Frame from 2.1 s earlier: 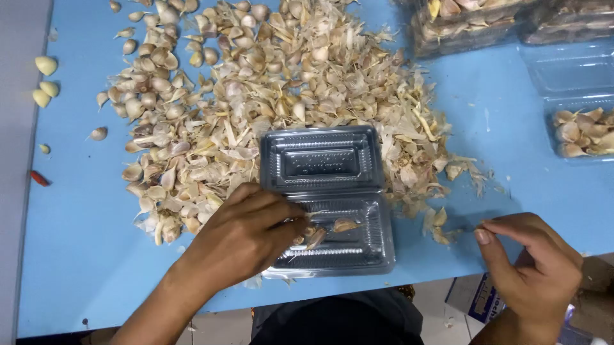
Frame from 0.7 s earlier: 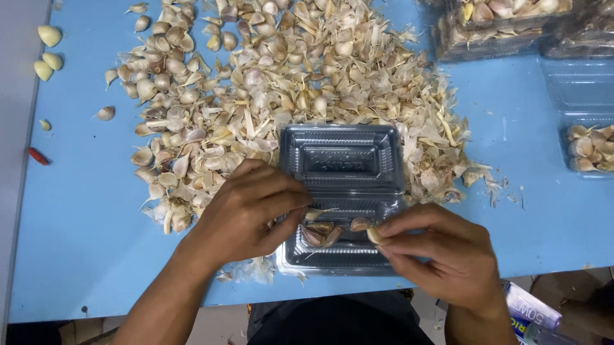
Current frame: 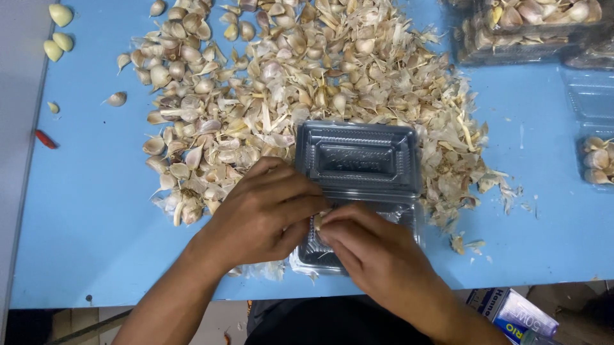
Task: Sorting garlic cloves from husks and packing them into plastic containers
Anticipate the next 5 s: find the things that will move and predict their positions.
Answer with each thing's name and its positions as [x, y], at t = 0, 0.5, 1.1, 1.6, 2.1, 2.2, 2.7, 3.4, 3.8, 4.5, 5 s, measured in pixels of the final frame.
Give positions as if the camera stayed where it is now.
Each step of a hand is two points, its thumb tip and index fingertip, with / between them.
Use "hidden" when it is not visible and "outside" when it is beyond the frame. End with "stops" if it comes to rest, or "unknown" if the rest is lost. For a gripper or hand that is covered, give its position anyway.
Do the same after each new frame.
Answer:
small pale garlic clove: [319, 223] [330, 215] [315, 217] stops
pinkish garlic clove: hidden hidden hidden hidden [208, 117] [208, 117] [200, 115] [335, 221] [338, 221] stops
left hand: [311, 206]/[326, 208] [310, 223]/[310, 224] [233, 153]/[237, 135] [193, 155]/[208, 140] [201, 163]/[206, 131] [202, 160]/[208, 135] [202, 128]/[196, 97] [335, 231]/[348, 217] [348, 228]/[341, 227] [257, 165]/[260, 133] [190, 97]/[185, 81]
right hand: [324, 240]/[321, 234] [348, 242]/[337, 220] [409, 239]/[404, 220] [434, 228]/[436, 219] [441, 240]/[435, 217] [439, 239]/[433, 218] [443, 236]/[438, 217] [411, 240]/[412, 226] [365, 237]/[352, 221] [396, 241]/[382, 215] [303, 99]/[288, 86]

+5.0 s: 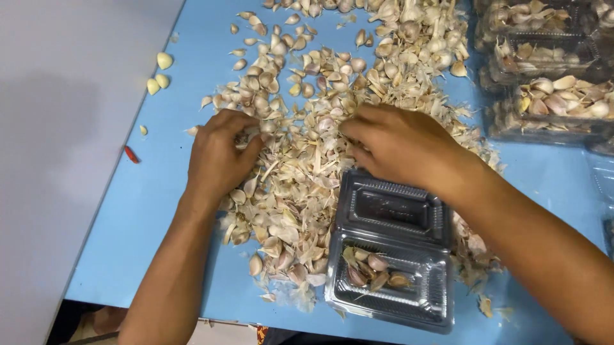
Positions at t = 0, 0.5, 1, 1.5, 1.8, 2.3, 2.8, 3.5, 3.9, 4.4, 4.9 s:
handful of garlic cloves: hidden hidden hidden hidden hidden [353, 106] [395, 265] [404, 268] [398, 268] [407, 271] [407, 271]
left hand: [261, 138]/[259, 125] [259, 147]/[263, 135] [260, 149]/[265, 137] [262, 148]/[266, 137] [262, 147]/[267, 137] [262, 148]/[266, 134] [360, 237]/[362, 224] [372, 262]/[373, 244] [372, 259]/[375, 238] [362, 237]/[365, 212] [356, 235]/[356, 220]
right hand: [356, 153]/[344, 140] [304, 122]/[294, 105] [307, 115]/[293, 104] [302, 102]/[291, 105] [311, 108]/[301, 103] [347, 115]/[346, 108] [403, 270]/[400, 269] [418, 277]/[410, 272] [411, 279]/[401, 272] [405, 251]/[396, 235] [322, 78]/[338, 49]

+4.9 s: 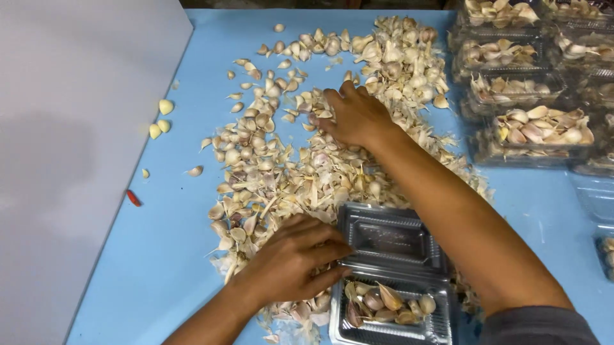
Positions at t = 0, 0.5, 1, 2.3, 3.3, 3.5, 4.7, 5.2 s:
small handful of garlic cloves: hidden [330, 110] [340, 111] [378, 193] [413, 288] [418, 290] [418, 298] [418, 298]
left hand: [351, 270]/[351, 255] [350, 266]/[348, 252] [352, 266]/[350, 251] [362, 268]/[362, 247] [381, 286]/[377, 278] [377, 284]/[376, 274] outside/[393, 309] [389, 338]/[387, 307]
right hand: [312, 118]/[325, 90] [322, 126]/[328, 100] [340, 125]/[338, 116] [380, 200]/[366, 191] [402, 296]/[399, 287] [413, 295]/[408, 287] [450, 265]/[449, 249] [407, 302]/[415, 302]

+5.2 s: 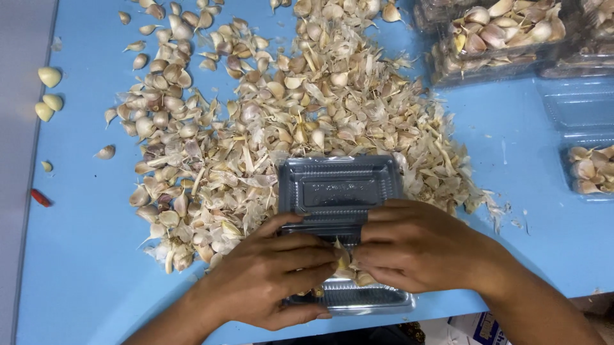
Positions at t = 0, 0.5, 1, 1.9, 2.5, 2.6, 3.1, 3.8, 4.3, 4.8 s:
handful of unpeeled garlic cloves: hidden hidden hidden [305, 26] [303, 21] [300, 16] [303, 26] [303, 31] [305, 36] [299, 38]
left hand: [332, 312]/[332, 275] [325, 299]/[325, 267] [318, 279]/[316, 247] [308, 281]/[311, 243] [314, 277]/[311, 248] [313, 276]/[310, 245] stops
right hand: [355, 265]/[364, 262] [372, 240]/[353, 231] [350, 103]/[341, 101] [327, 27]/[325, 18] [316, 38]/[306, 11] [304, 38]/[305, 6] [302, 50]/[304, 31] [310, 45]/[297, 36] [318, 44]/[307, 38] [314, 38]/[292, 35]

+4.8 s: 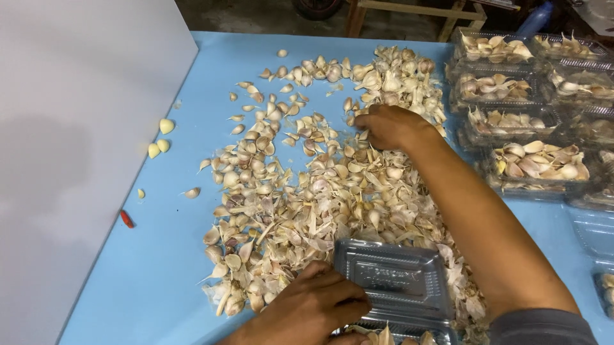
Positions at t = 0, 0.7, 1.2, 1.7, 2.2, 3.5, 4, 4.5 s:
handful of unpeeled garlic cloves: [364, 134] [368, 136] [375, 127] [383, 121] [390, 309] [401, 341] outside outside
left hand: [371, 338]/[367, 312] [371, 341]/[369, 315] [369, 342]/[368, 317] [371, 344]/[370, 315] [377, 341]/[381, 303] outside outside outside
right hand: [377, 137]/[358, 131] [373, 142]/[367, 137] [378, 137]/[374, 129] [385, 126]/[385, 114] [389, 311]/[388, 298] outside/[409, 324] outside [417, 326]/[413, 310]

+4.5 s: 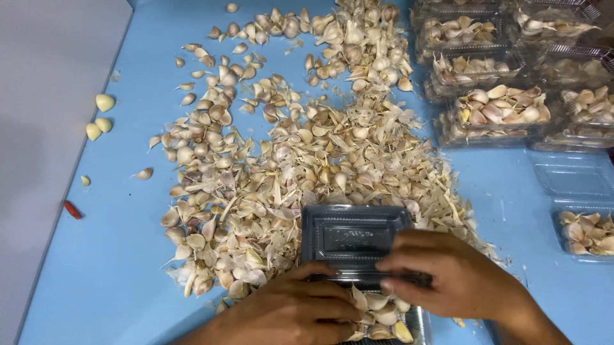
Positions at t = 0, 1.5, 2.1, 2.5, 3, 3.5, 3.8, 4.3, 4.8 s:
handful of garlic cloves with husks: hidden [331, 187] [330, 184] [355, 165] [371, 167] [375, 214] [349, 242] stops
left hand: [350, 339]/[348, 332] [336, 332]/[342, 311] [338, 331]/[346, 312] [338, 329]/[343, 312] [338, 325]/[343, 310] [334, 290]/[329, 277] [334, 280]/[332, 262] [327, 260]/[336, 237] [329, 247]/[336, 241]
right hand: [381, 285]/[379, 270] [342, 199]/[317, 172] [335, 200]/[311, 179] [346, 181]/[344, 176] [360, 172]/[357, 162] [362, 229]/[357, 219] [363, 258]/[346, 251] [365, 248]/[348, 232] [364, 232]/[356, 235]

